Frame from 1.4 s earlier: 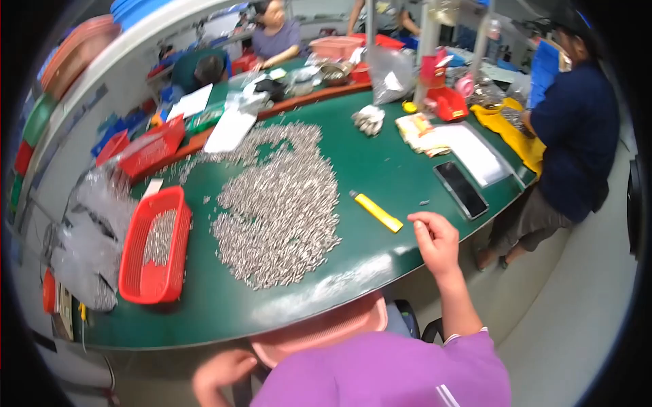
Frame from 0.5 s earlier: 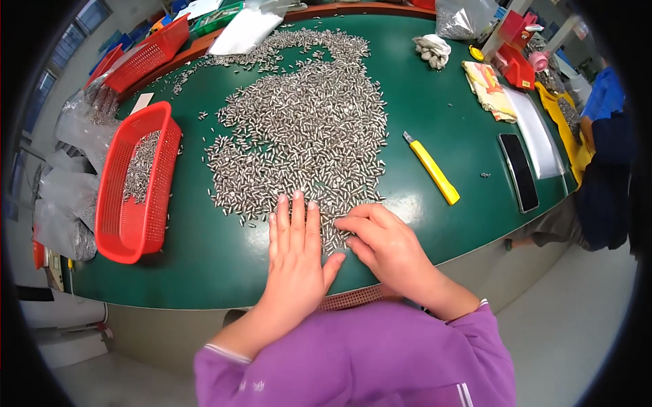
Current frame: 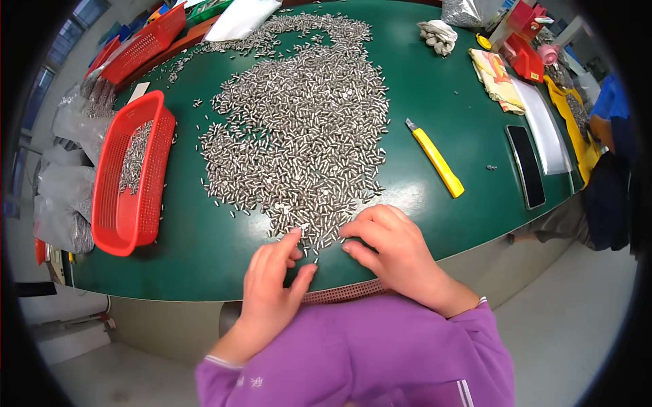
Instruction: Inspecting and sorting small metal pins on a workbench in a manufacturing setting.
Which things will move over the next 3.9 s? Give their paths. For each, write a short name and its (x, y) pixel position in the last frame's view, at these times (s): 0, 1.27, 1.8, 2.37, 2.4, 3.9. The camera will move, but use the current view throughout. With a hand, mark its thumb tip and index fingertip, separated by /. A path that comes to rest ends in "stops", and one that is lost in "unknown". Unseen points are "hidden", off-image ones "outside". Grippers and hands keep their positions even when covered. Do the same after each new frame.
left hand: (308, 268)/(298, 226) (324, 265)/(323, 222) (329, 262)/(335, 222) (321, 261)/(327, 227) (321, 260)/(328, 227) (322, 264)/(316, 216)
right hand: (351, 247)/(347, 232) (347, 259)/(341, 249) (349, 258)/(349, 249) (343, 256)/(344, 249) stops

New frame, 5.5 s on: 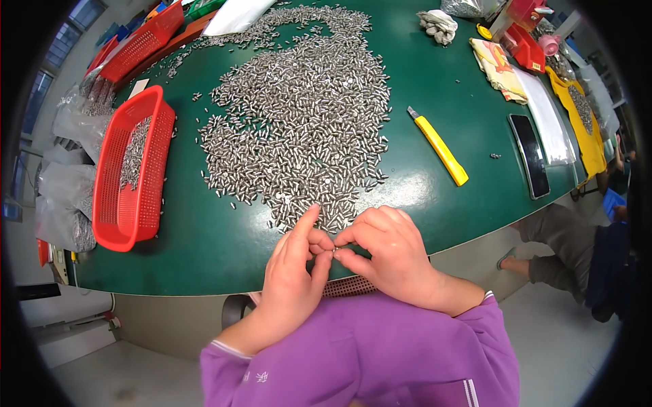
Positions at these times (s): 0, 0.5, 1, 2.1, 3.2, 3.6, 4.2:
pink plastic basket: (347, 287) (347, 287) (347, 287) (347, 287) (370, 264) (364, 258) (346, 259)
left hand: (324, 255)/(317, 205) (324, 254)/(306, 204) (325, 253)/(298, 207) (238, 299)/(239, 302) (299, 252)/(297, 248) (318, 253)/(320, 254) (298, 252)/(296, 252)
right hand: (341, 253)/(346, 245) (341, 252)/(345, 246) (337, 255)/(343, 246) (406, 265)/(418, 251) (435, 232)/(432, 216) (412, 263)/(414, 247) (389, 273)/(396, 248)

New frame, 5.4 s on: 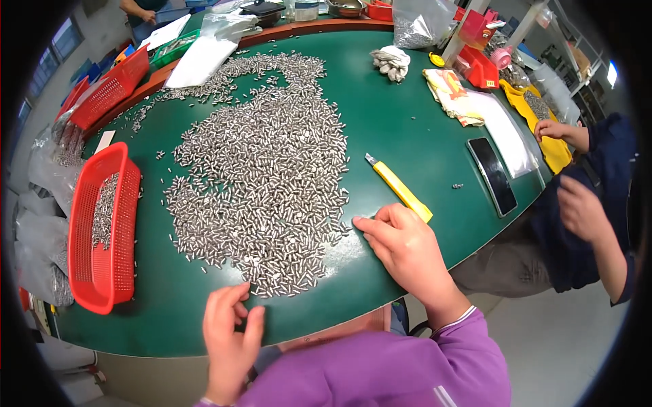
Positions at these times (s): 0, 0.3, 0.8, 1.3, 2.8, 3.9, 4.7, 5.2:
left hand: (259, 310)/(246, 286) (259, 307)/(243, 281) (268, 307)/(248, 277) (301, 305)/(286, 270) (293, 305)/(249, 258) (299, 305)/(283, 262) (299, 307)/(287, 264) (304, 312)/(284, 267)
right hand: (368, 236)/(361, 223) (393, 258)/(387, 246) (437, 307)/(437, 305) (338, 292)/(332, 265) (317, 291)/(315, 281) (323, 294)/(319, 285) (319, 302)/(326, 295) (320, 304)/(319, 297)

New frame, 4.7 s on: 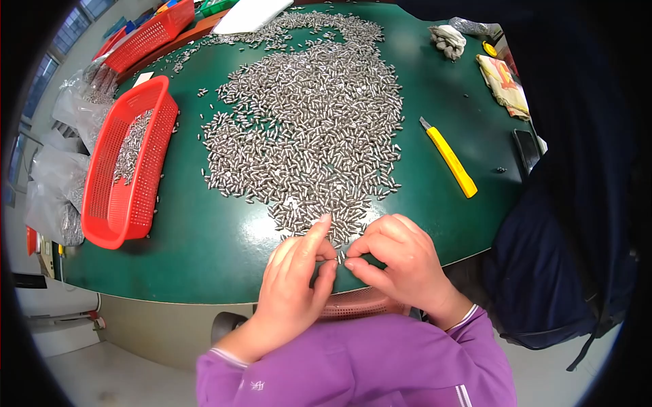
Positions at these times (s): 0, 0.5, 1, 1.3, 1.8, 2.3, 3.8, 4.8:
right hand: (352, 261)/(361, 254) (352, 263)/(354, 255) (350, 264)/(355, 257) (349, 265)/(356, 258) (348, 265)/(356, 259) (345, 269)/(358, 259) (343, 271)/(350, 264) (348, 260)/(356, 253)

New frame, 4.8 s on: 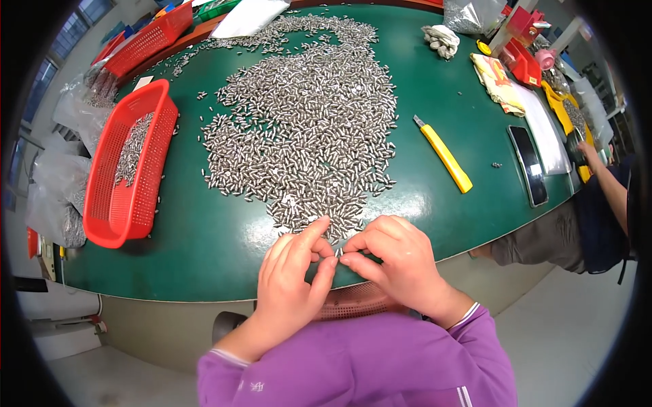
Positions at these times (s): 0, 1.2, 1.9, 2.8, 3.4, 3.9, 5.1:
small bunch of metal pins: hidden hidden (337, 249) (328, 257) (325, 256) (325, 254) hidden
left hand: (328, 259)/(327, 217) (329, 258)/(322, 211) (325, 253)/(319, 206) (319, 260)/(305, 210) (315, 260)/(299, 211) (313, 259)/(297, 212) (321, 247)/(318, 204)
right hand: (347, 256)/(353, 249) (355, 248)/(357, 239) (347, 252)/(352, 246) (337, 257)/(345, 253) (336, 258)/(346, 254) (335, 258)/(345, 254) (345, 246)/(342, 236)

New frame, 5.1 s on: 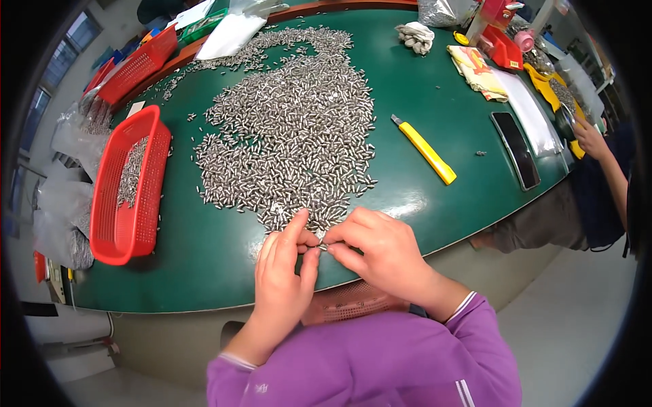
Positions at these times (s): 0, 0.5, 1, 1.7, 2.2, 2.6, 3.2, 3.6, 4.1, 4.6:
small bunch of metal pins: (323, 245) (324, 253) (328, 253) (327, 259) hidden hidden hidden hidden hidden hidden
small bunch of metal pins: hidden hidden hidden hidden hidden (328, 251) (328, 256) (327, 256) (330, 270) hidden
left hand: (313, 250)/(304, 209) (313, 254)/(305, 214) (319, 260)/(309, 220) (316, 262)/(311, 222) (318, 262)/(300, 212) (319, 258)/(306, 211) (321, 261)/(313, 222) (321, 261)/(311, 220) (323, 272)/(320, 229) (308, 249)/(297, 207)
right hand: (335, 246)/(331, 237) (337, 253)/(337, 245) (338, 251)/(338, 243) (335, 262)/(343, 254) (336, 261)/(331, 245) (336, 251)/(339, 245) (338, 255)/(345, 251) (337, 259)/(344, 252) (342, 264)/(348, 259) (339, 241)/(338, 229)

